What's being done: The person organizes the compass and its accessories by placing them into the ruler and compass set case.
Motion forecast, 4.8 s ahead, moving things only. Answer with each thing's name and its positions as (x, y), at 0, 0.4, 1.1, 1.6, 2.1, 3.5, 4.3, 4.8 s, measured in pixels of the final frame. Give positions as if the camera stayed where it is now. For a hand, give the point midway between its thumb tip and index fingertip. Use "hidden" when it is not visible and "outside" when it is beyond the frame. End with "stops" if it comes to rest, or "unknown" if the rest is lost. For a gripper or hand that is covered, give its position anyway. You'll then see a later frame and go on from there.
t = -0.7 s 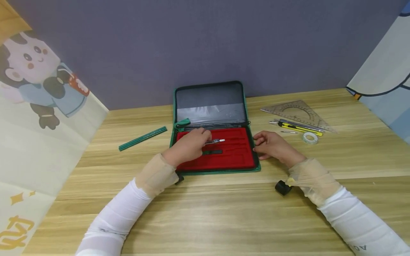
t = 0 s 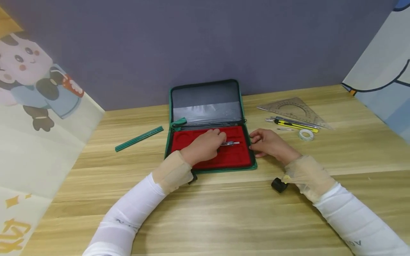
silver metal divider compass: (226, 144) (228, 143) (229, 143) (228, 145) (228, 144) (227, 145) (218, 145) (218, 145)
left hand: (222, 147) (223, 146) (225, 145) (225, 146) (224, 145) (224, 144) (209, 140) (182, 137)

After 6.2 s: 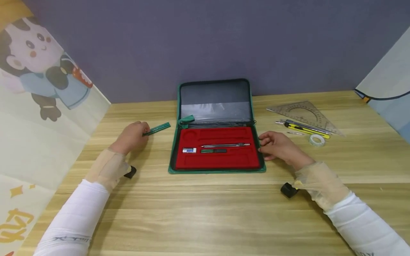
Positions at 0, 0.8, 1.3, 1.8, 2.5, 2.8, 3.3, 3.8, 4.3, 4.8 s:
green pencil: (154, 132) (156, 134) (155, 135) (172, 135) (197, 138) (209, 140) (218, 149) (224, 156) (222, 161) (223, 160)
left hand: (147, 134) (149, 136) (150, 136) (164, 136) (190, 141) (202, 145) (213, 153) (220, 161) (219, 165) (220, 165)

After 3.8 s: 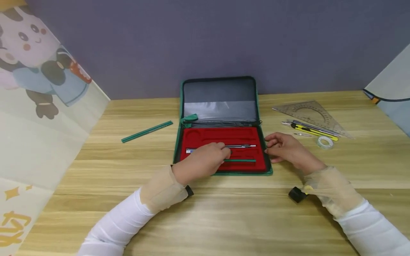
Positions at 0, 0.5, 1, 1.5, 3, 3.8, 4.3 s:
green pencil: (147, 133) (147, 133) (147, 133) (147, 133) (147, 133) (159, 136) (161, 136)
left hand: (225, 163) (224, 167) (225, 167) (226, 164) (157, 129) (149, 131) (149, 133)

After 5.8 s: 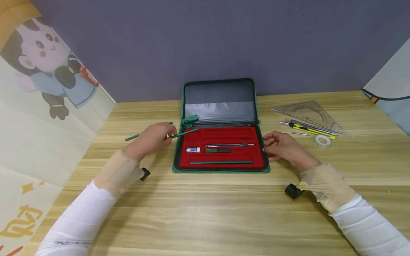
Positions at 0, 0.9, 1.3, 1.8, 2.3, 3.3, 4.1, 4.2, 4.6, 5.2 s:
green pencil: (180, 134) (217, 153) (223, 158) (228, 160) (227, 160) (225, 160) (221, 161) stops
green pencil: (135, 137) (135, 137) (135, 137) (135, 137) (135, 137) (135, 137) (135, 137) (135, 137) (135, 137) (162, 125)
left hand: (173, 138) (209, 154) (219, 159) (224, 160) (226, 160) (223, 160) (186, 142) (181, 139) (160, 129) (150, 130)

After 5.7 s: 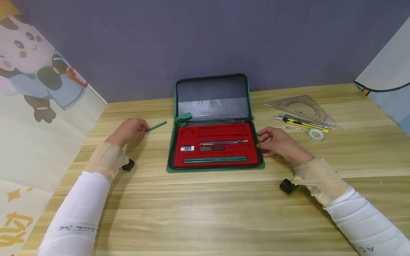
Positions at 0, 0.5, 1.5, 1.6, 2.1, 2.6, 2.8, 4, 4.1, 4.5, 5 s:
green pencil: (152, 128) (154, 128) (176, 127) (178, 127) (200, 137) (219, 152) (222, 154) (223, 156) (217, 156) stops
left hand: (145, 132) (147, 132) (169, 130) (171, 131) (193, 139) (214, 153) (218, 156) (221, 156) (221, 153) (211, 135) (177, 124)

